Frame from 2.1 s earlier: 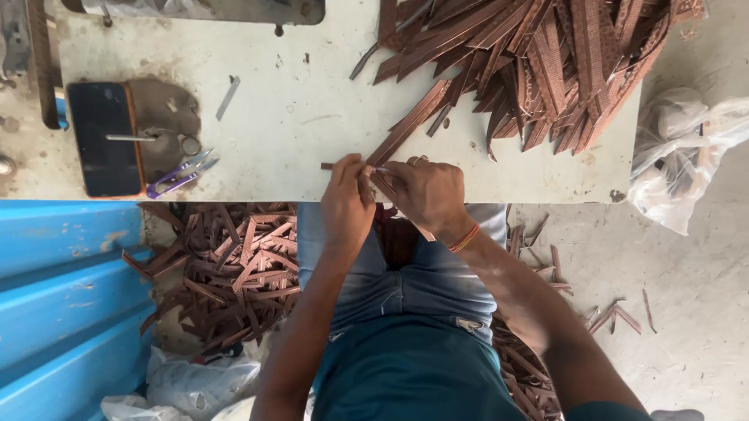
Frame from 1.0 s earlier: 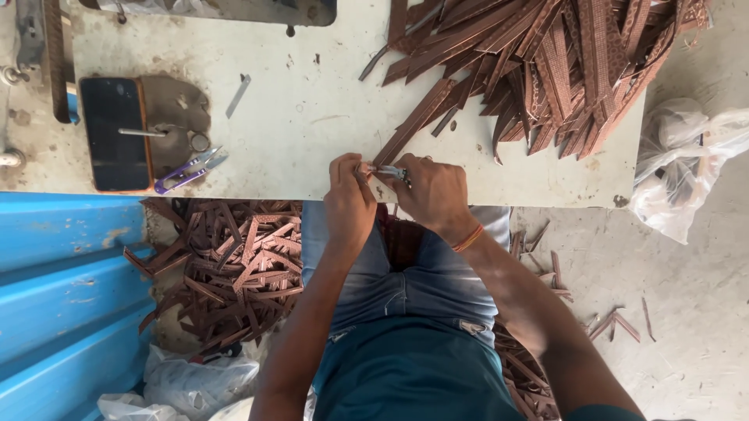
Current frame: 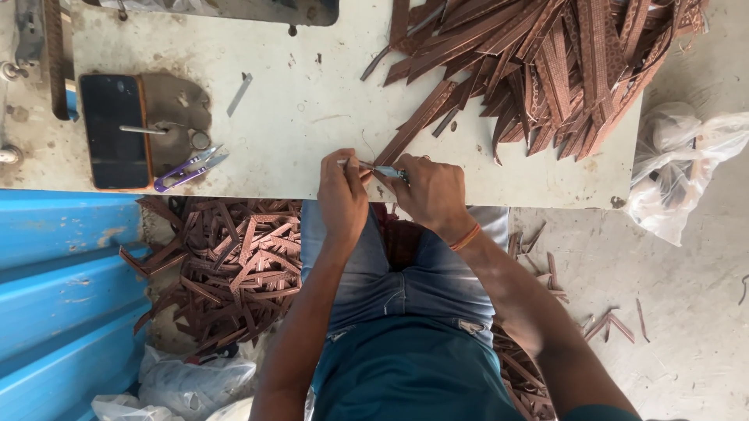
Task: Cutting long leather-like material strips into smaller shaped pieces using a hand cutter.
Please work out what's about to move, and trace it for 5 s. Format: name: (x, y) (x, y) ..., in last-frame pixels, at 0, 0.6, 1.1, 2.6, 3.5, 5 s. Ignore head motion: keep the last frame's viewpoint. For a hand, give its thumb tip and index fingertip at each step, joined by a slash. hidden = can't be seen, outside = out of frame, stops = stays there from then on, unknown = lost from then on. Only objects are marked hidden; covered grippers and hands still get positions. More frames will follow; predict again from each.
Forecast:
black-handled thread snips: (391, 172) (404, 184) (432, 194) (444, 134) (422, 184) (402, 174)
brown V-shaped leather strap: (387, 156) (398, 161) (414, 160) hidden hidden hidden
left hand: (352, 158)/(355, 153) (363, 170)/(371, 164) (380, 226)/(380, 226) (420, 245)/(426, 239) (390, 155)/(389, 155) (380, 161)/(384, 164)
right hand: (392, 176)/(405, 180) (389, 191)/(407, 176) (407, 205)/(415, 183) (434, 126)/(428, 124) (411, 180)/(419, 161) (413, 174)/(411, 169)

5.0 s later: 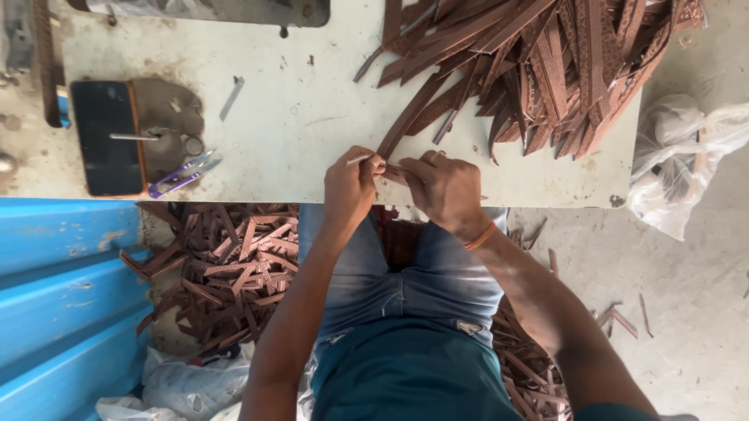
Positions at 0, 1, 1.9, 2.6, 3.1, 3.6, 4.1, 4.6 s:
black-handled thread snips: (396, 170) (403, 172) (403, 173) (403, 175) (400, 168) (404, 170) (397, 168) (437, 174)
left hand: (373, 157)/(378, 161) (381, 162)/(382, 165) (373, 158)/(377, 162) (369, 159)/(374, 160) (374, 165)/(377, 163) (375, 165)/(376, 163) (372, 168)/(374, 165) (392, 168)/(380, 161)
right hand: (406, 169)/(405, 164) (402, 179)/(405, 173) (407, 179)/(410, 172) (402, 179)/(406, 176) (402, 172)/(403, 163) (405, 175)/(407, 166) (397, 169)/(399, 167) (411, 180)/(429, 158)

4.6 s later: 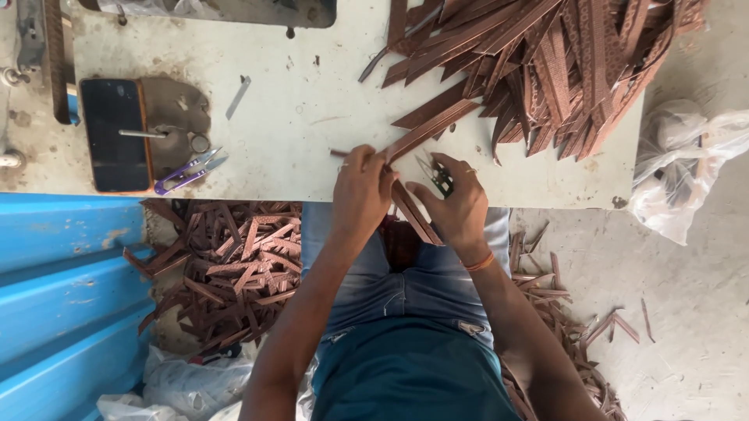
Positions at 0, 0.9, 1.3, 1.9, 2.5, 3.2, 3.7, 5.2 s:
black-handled thread snips: (438, 175) (414, 221) (414, 220) (416, 187) (401, 177) (404, 175) (404, 178) (328, 280)
brown V-shaped leather strap: (392, 161) (403, 164) (397, 168) (394, 165) (394, 164) (395, 163) (394, 164) (263, 277)
left hand: (393, 168)/(381, 161) (398, 171)/(391, 176) (387, 176)/(381, 173) (384, 170)/(378, 165) (383, 170)/(378, 168) (380, 170)/(376, 169) (374, 166)/(371, 166) (402, 231)/(397, 209)
right hand: (412, 181)/(430, 159) (424, 210)/(407, 196) (423, 206)/(407, 197) (411, 184)/(415, 167) (399, 181)/(404, 176) (404, 175)/(404, 171) (398, 182)/(409, 172) (346, 282)/(312, 258)

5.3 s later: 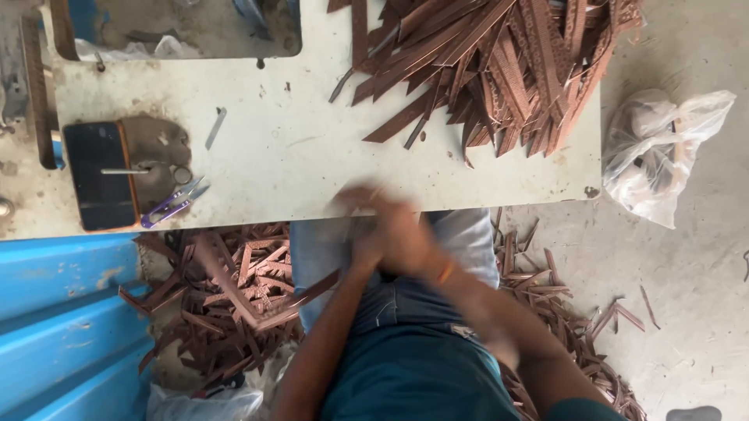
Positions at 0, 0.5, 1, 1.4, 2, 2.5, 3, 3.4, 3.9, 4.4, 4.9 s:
black-handled thread snips: (356, 231) outside (470, 87) (400, 163) (411, 174) (412, 187) (398, 189) (404, 190) (402, 194) (395, 190) (398, 190)
brown V-shaped leather strap: hidden hidden (396, 113) (357, 161) (378, 166) (375, 171) (377, 172) (382, 175) stops
left hand: (392, 222)/(380, 213) (397, 225)/(392, 219) (399, 225)/(397, 219) (404, 274)/(400, 270) (380, 177)/(373, 166) (370, 176)/(368, 178) (368, 176)/(370, 176) (374, 180)/(375, 180) (380, 184)/(381, 183) (382, 184)/(381, 183) (372, 180)/(373, 183)
right hand: (359, 242)/(345, 194) outside (443, 96)/(416, 82) (380, 161)/(375, 152) (386, 179)/(386, 167) (400, 187)/(404, 171) (397, 195)/(396, 180) (407, 195)/(409, 178) (406, 200)/(405, 188) (406, 188)/(403, 192) (403, 192)/(402, 183)

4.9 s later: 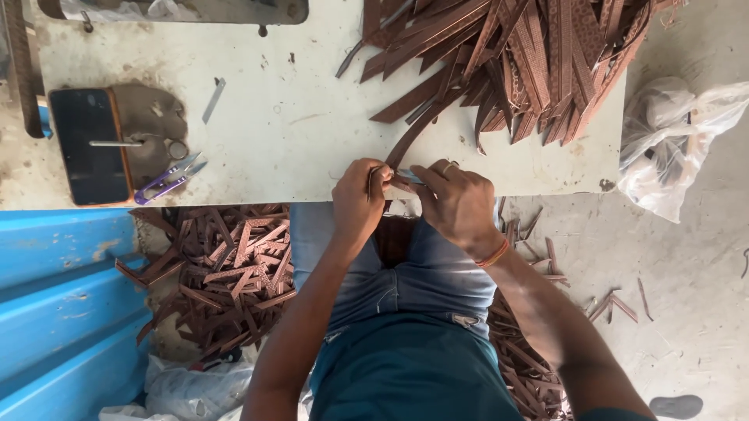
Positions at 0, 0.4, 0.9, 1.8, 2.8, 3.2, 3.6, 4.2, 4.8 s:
black-handled thread snips: (411, 178) (404, 175) (410, 180) (437, 170) (405, 201) (411, 194) (410, 195) (399, 187) (379, 177)
brown V-shaped leather strap: (394, 161) (394, 161) (394, 163) (367, 174) (375, 162) (373, 171) (372, 159) (365, 167) (365, 167)
left hand: (383, 166)/(384, 169) (384, 168)/(384, 170) (381, 167)/(383, 171) (344, 163)/(345, 164) (370, 167)/(369, 165) (347, 165)/(345, 160) (378, 172)/(373, 167) (354, 175)/(354, 178) (352, 178)/(355, 180)
right hand: (416, 181)/(415, 170) (411, 176)/(407, 170) (416, 179)/(414, 174) (435, 165)/(436, 153) (408, 189)/(398, 174) (410, 191)/(401, 168) (403, 194)/(399, 168) (391, 190)/(395, 167) (385, 179)/(383, 173)

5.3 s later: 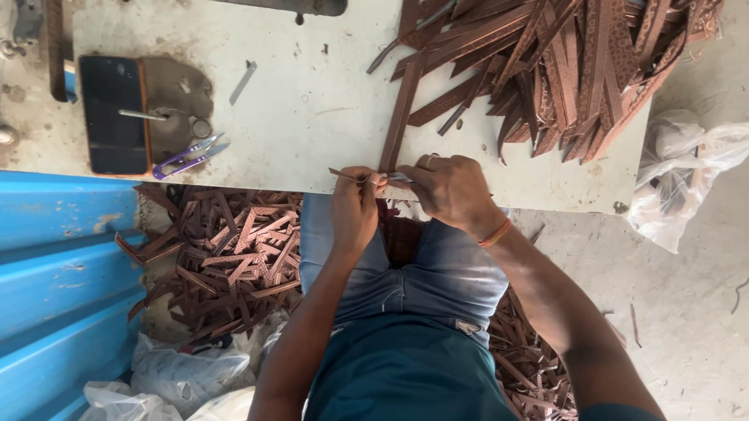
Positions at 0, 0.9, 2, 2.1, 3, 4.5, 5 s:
black-handled thread snips: (400, 178) (396, 180) (402, 174) (402, 178) (419, 179) (371, 171) (380, 174)
brown V-shaped leather strap: (387, 166) (385, 167) (382, 165) (382, 165) (350, 170) (361, 160) (362, 160)
left hand: (374, 172)/(374, 176) (369, 176)/(367, 179) (356, 173)/(360, 173) (357, 173)/(362, 175) (305, 175)/(311, 175) (331, 172)/(335, 169) (329, 173)/(335, 169)
right hand: (413, 183)/(401, 168) (402, 182)/(401, 169) (399, 178)/(404, 174) (403, 183)/(409, 174) (411, 181)/(413, 167) (376, 177)/(369, 163) (373, 180)/(372, 164)

